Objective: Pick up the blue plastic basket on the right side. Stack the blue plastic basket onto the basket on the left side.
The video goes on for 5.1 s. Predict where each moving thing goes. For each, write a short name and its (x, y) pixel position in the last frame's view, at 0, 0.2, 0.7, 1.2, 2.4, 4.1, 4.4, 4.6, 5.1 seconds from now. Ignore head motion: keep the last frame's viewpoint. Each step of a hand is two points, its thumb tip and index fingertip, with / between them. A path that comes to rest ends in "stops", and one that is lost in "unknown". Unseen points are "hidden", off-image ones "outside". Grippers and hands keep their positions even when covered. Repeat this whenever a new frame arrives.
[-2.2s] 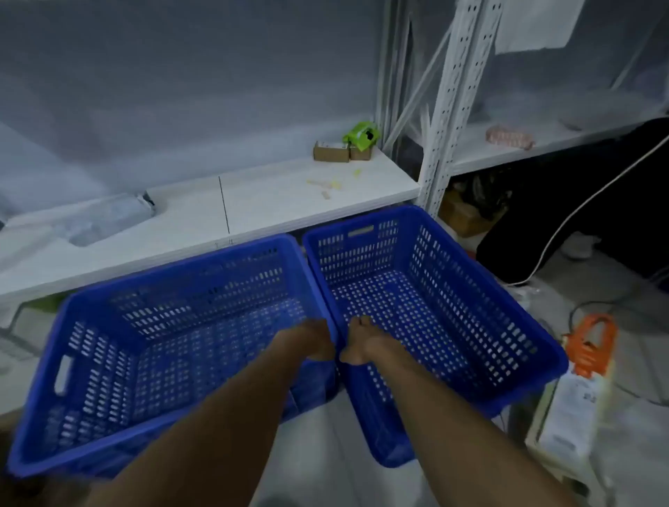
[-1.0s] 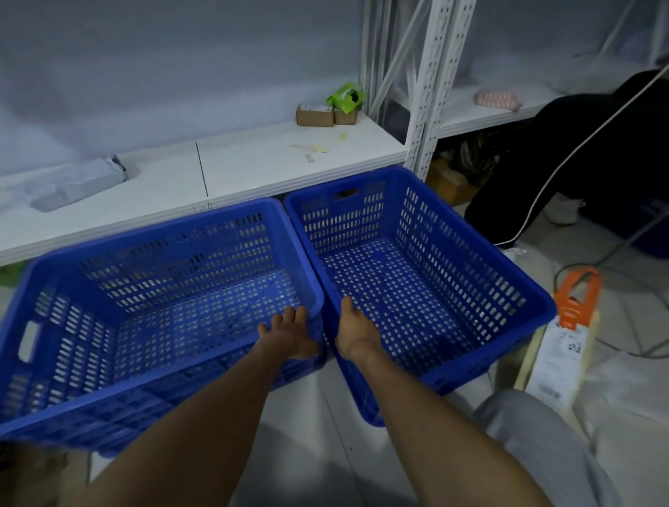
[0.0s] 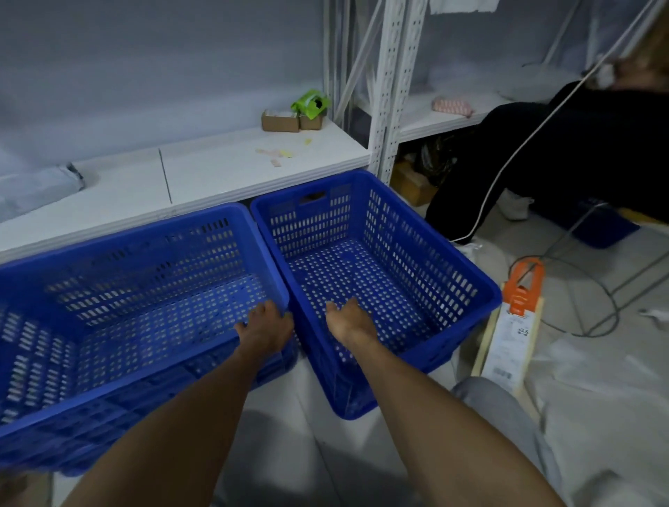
blue plastic basket: (366, 282) (364, 282) (365, 285) (367, 294) (377, 309) hidden (391, 226) (377, 203) (365, 157)
left hand: (284, 311)/(272, 310) (306, 298)/(297, 301) (323, 304)/(293, 317) (318, 313)/(310, 329) (316, 297)/(292, 310) unknown
right hand: (330, 301)/(357, 301) (367, 307)/(391, 305) (423, 333)/(446, 336) (424, 340)/(440, 351) (464, 351)/(448, 373) unknown

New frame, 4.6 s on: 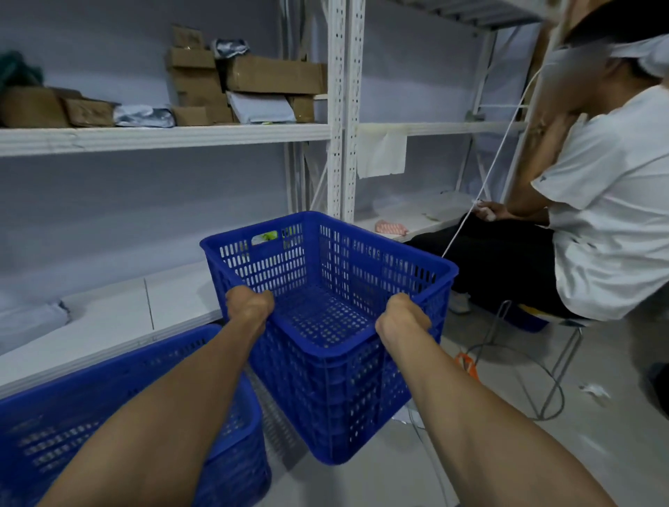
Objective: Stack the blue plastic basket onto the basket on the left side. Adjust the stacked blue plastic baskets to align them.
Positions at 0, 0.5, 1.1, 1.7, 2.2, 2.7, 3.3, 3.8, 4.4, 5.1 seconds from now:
blue plastic basket: (328, 322) (315, 292) (255, 287) (154, 329) (116, 359) (118, 355) (117, 351) (112, 358) (111, 361) (78, 374)
left hand: (264, 295)/(248, 296) (244, 259)/(235, 261) (176, 255)/(164, 255) (33, 312)/(28, 319) outside outside (18, 338)/(11, 372) (19, 333)/(21, 369) (18, 339)/outside (16, 350)/outside
right hand: (427, 310)/(424, 301) (409, 294)/(402, 294) (355, 286)/(344, 284) (202, 304)/(271, 252) unknown

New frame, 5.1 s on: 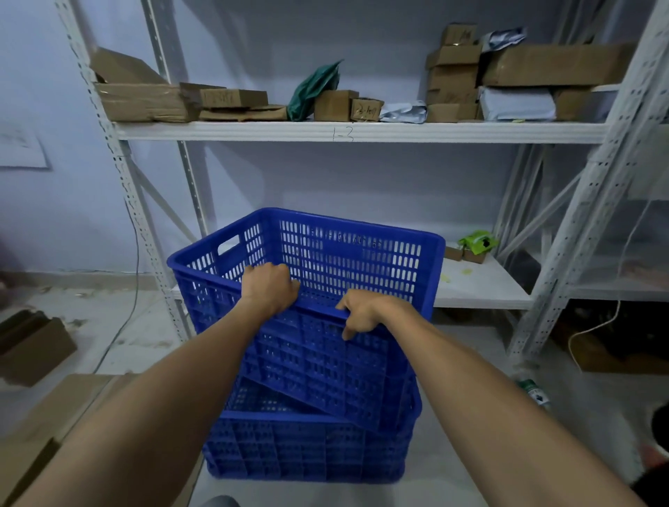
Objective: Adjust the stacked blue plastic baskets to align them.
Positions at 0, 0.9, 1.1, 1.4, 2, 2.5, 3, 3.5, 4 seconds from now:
blue plastic basket: (319, 312) (299, 312) (299, 310) (296, 311) (298, 312) (297, 319) (303, 318) (319, 313) (337, 305)
left hand: (291, 279)/(277, 292) (305, 282)/(287, 299) (304, 282)/(286, 305) (306, 282)/(288, 303) (301, 283)/(287, 305) (301, 289)/(284, 312) (309, 286)/(293, 309) (329, 282)/(313, 303) (353, 276)/(336, 297)
right hand: (343, 336)/(339, 330) (376, 336)/(369, 321) (367, 343)/(370, 327) (333, 338)/(344, 325) (338, 331)/(344, 320) (340, 339)/(346, 329) (343, 337)/(354, 324) (362, 334)/(374, 321) (381, 325)/(396, 315)

